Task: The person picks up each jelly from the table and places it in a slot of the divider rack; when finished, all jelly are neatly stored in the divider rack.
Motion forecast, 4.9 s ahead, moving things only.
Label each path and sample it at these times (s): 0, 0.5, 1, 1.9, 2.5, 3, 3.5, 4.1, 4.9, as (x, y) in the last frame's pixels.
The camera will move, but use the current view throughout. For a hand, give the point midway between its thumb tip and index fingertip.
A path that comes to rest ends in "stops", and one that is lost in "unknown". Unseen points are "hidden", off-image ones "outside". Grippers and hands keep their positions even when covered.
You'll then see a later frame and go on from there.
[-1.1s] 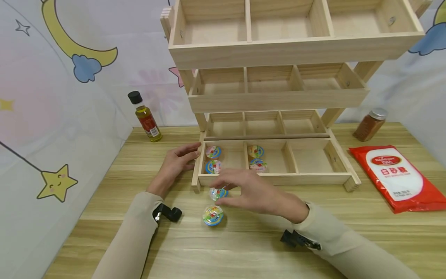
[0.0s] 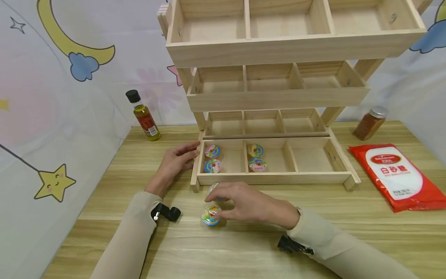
small jelly cup with colorful lid: (210, 216) (211, 216) (211, 219) (212, 221) (221, 193) (236, 171) (264, 151) (284, 140) (298, 141)
right hand: (208, 210) (207, 212) (207, 217) (207, 222) (216, 194) (231, 172) (259, 151) (277, 140) (291, 141)

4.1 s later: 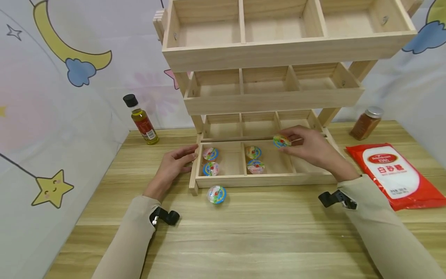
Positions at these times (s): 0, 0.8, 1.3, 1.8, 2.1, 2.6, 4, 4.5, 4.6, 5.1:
small jelly cup with colorful lid: (282, 142) (295, 142) (295, 146) (295, 150) stops
right hand: (274, 142) (288, 142) (289, 146) (288, 150) (288, 150) (292, 149) (241, 170) (219, 184) (217, 186) (213, 190)

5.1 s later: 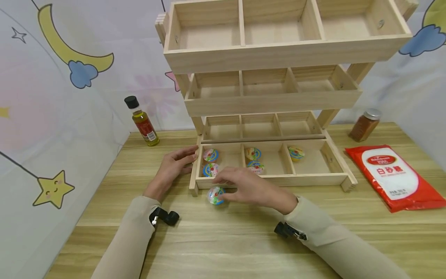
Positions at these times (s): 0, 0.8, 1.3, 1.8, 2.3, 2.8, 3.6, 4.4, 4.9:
small jelly cup with colorful lid: (217, 196) (215, 200) (216, 199) (223, 186) (248, 168) (273, 157) (299, 153) (301, 163) (301, 166)
right hand: (213, 191) (212, 201) (212, 200) (219, 188) (244, 171) (267, 158) (293, 153) (293, 163) (295, 165)

